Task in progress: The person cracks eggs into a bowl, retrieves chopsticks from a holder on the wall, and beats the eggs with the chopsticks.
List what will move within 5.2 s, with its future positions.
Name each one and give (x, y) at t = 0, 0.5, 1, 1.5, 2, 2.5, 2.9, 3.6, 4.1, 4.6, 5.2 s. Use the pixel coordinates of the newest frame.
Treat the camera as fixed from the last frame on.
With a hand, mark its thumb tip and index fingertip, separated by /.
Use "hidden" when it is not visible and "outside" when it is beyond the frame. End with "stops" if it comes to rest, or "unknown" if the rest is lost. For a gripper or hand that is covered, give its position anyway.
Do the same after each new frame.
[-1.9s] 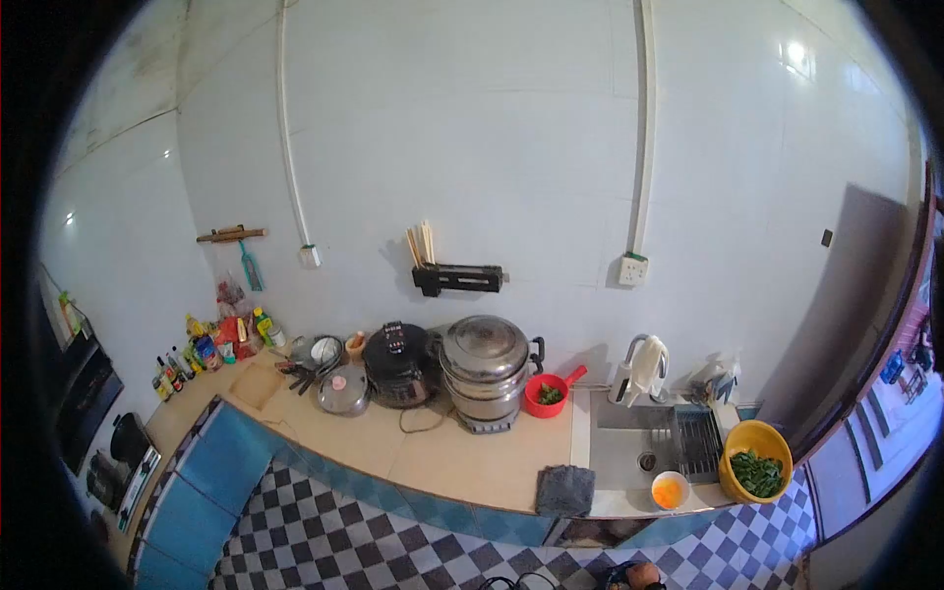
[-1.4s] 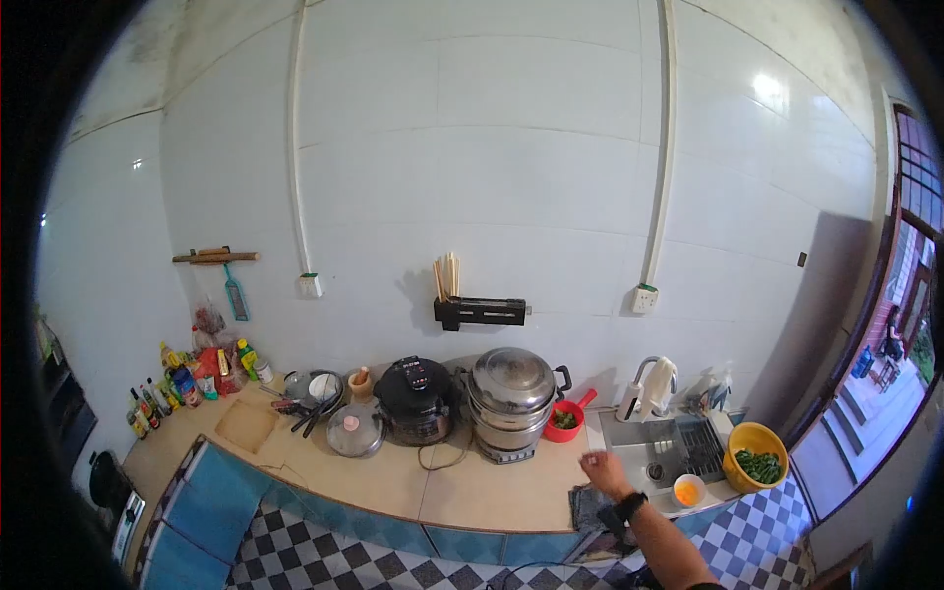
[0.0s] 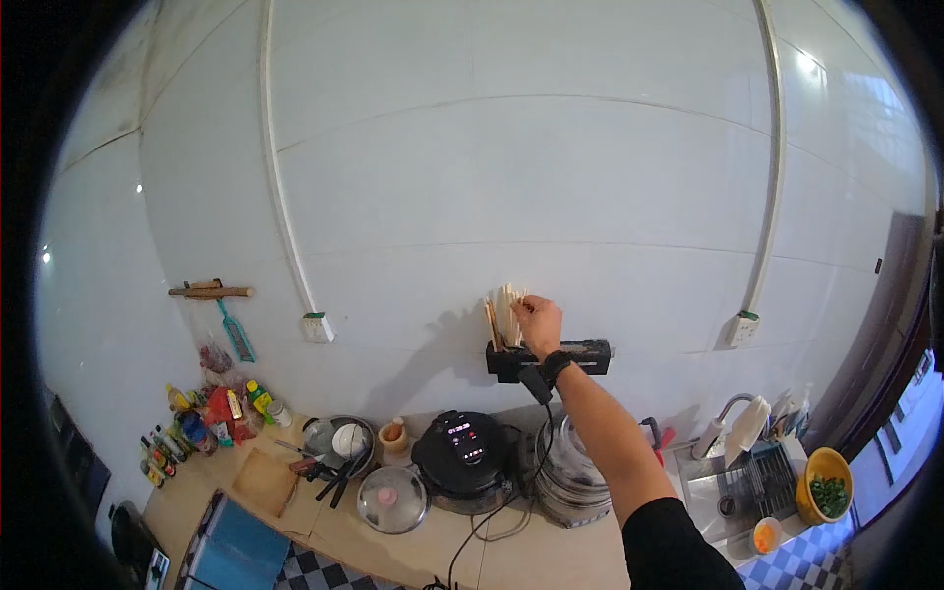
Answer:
pair of wooden chopsticks: (515, 313) (576, 396) outside outside hidden hidden (850, 566) (854, 546) (844, 561) (816, 589) (835, 576)
small white bowl of eggs: (767, 535) (767, 535) (767, 535) (767, 535) (767, 535) (769, 533) (766, 536) (792, 555) (781, 577) (774, 589) (798, 583)
left hand: (432, 584)/(425, 587) outside outside outside outside (753, 548)/(750, 546) (752, 544)/(753, 540) (774, 571)/(772, 562) outside/(756, 581) outside/(746, 589) outside/(773, 585)
right hand: (514, 302)/(521, 307) (617, 351)/(610, 355) outside unknown

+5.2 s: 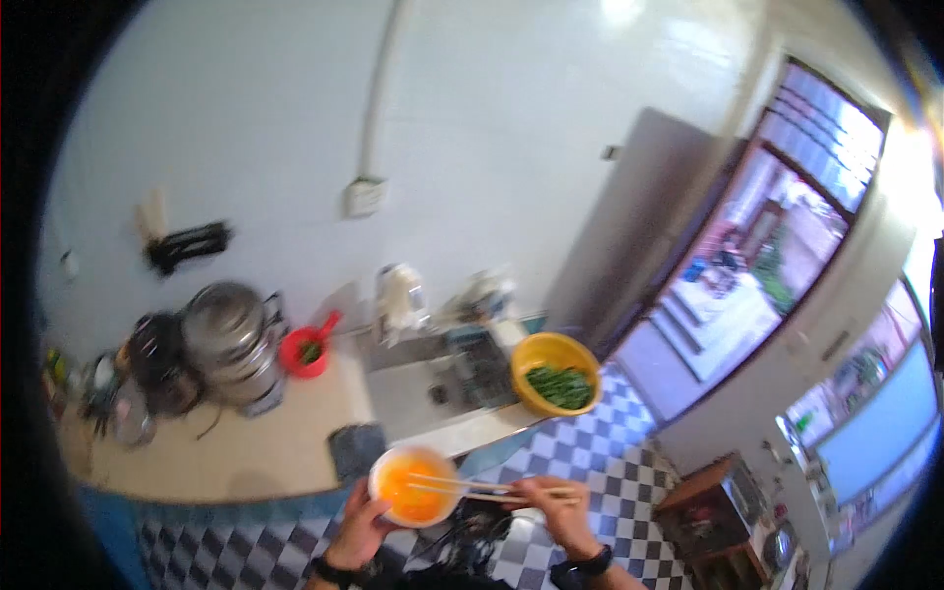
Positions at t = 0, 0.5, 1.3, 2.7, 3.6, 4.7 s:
pair of wooden chopsticks: (487, 491) (513, 493) (530, 500) (526, 507) (541, 497) (530, 511)
small white bowl of eggs: (415, 485) (438, 487) (457, 488) (447, 500) (471, 494) (456, 504)
left hand: (386, 502)/(386, 479) (397, 502)/(404, 479) (419, 501)/(420, 477) (414, 516)/(411, 491) (423, 508)/(433, 484) (421, 519)/(417, 496)
right hand: (517, 490)/(507, 492) (531, 486)/(518, 489) (560, 484)/(547, 486) (542, 496)/(533, 501) (558, 490)/(542, 493) (554, 489)/(542, 493)

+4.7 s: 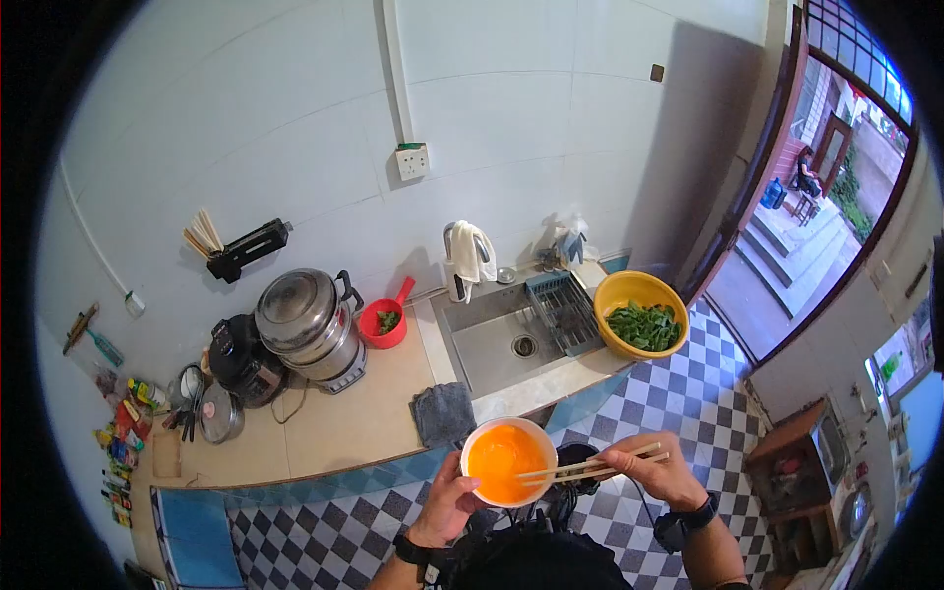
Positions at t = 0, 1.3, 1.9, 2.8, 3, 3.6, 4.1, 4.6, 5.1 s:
pair of wooden chopsticks: (590, 469) (524, 460) (401, 487) (200, 580) (181, 573) (125, 533) (109, 510) (103, 485) (106, 461)
small white bowl of eggs: (509, 462) (454, 478) (372, 529) outside outside (148, 568) (118, 530) (111, 497) (113, 464)
left hand: (478, 478)/(479, 453) (415, 474)/(431, 459) (348, 549)/(348, 526) outside outside unknown
right hand: (616, 445)/(606, 449) (541, 449)/(539, 454) (405, 468)/(413, 473) (185, 562)/(193, 564) (171, 560)/(177, 563) (121, 525)/(124, 529) (106, 504)/(108, 507) (98, 472)/(102, 476) (103, 456)/(107, 458)

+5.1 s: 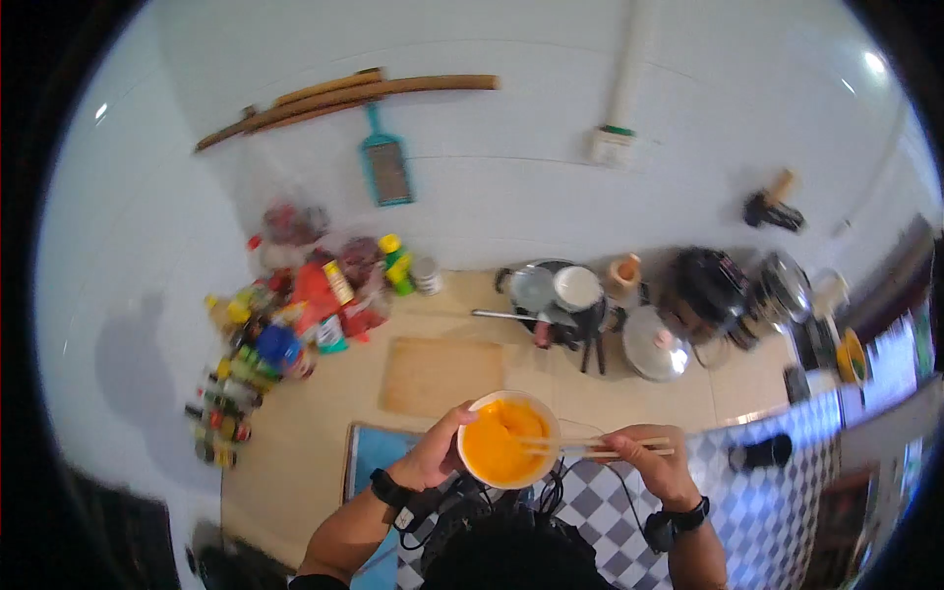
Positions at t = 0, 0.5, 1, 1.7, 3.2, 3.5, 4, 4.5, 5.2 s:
pair of wooden chopsticks: (596, 447) (627, 517) outside outside outside outside outside outside outside
small white bowl of eggs: (507, 440) (552, 468) (586, 524) (594, 559) (589, 563) (581, 566) (587, 571) (606, 563) (594, 557)
left hand: (474, 410)/(500, 404) (544, 429)/(563, 437) (587, 488)/(600, 489) (609, 526)/(614, 529) (598, 533)/(605, 533) (608, 531)/(608, 542) (613, 540)/(610, 550) (605, 537)/(609, 533) (592, 528)/(599, 523)
right hand: (624, 437)/(611, 438) (653, 532)/(639, 527) outside outside outside outside outside outside outside

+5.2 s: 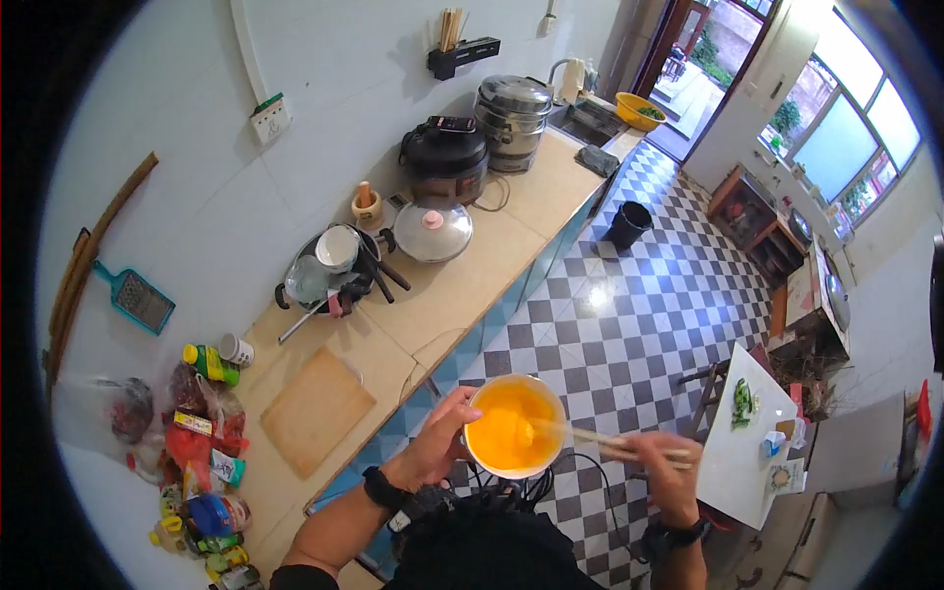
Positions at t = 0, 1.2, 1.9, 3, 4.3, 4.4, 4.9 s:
pair of wooden chopsticks: (608, 441) (603, 436) (466, 417) (342, 408) (469, 304) (480, 295) (492, 283)
small white bowl of eggs: (513, 426) (501, 446) (395, 442) (310, 453) (409, 314) (415, 305) (443, 294)
left hand: (476, 407)/(488, 397) (457, 432)/(475, 418) (349, 442)/(365, 423) (289, 413)/(313, 432) (387, 330)/(383, 318) (398, 324)/(392, 312) (430, 305)/(423, 299)
right hand: (640, 446)/(628, 445) (620, 428)/(609, 433) (487, 406)/(481, 414) (355, 400)/(359, 407) (490, 293)/(482, 301) (495, 276)/(488, 286) (504, 267)/(500, 276)

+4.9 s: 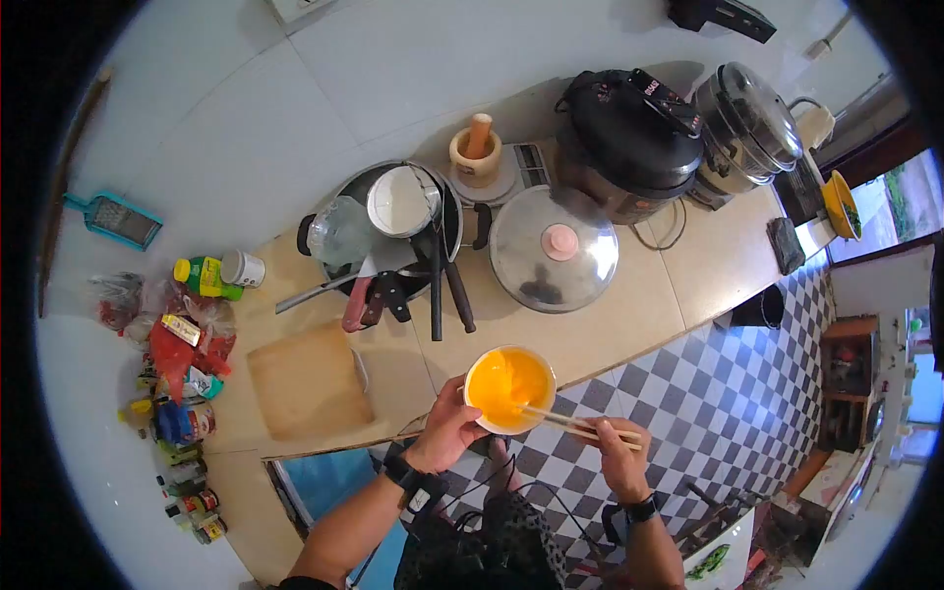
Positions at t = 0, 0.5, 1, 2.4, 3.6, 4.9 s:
pair of wooden chopsticks: (581, 426) (599, 415) (601, 397) (609, 406) (569, 382) (542, 401)
small white bowl of eggs: (509, 389) (527, 380) (512, 369) stops
left hand: (479, 409)/(478, 377) (499, 395)/(499, 368) (489, 380)/(494, 359) (452, 415)/(457, 397) (419, 440)/(421, 429) (474, 473)/(459, 495)
right hand: (613, 419)/(599, 419) (619, 413)/(606, 412) (644, 407)/(628, 407) (639, 410)/(624, 411) (600, 388)/(589, 388) (693, 563)/(678, 569)

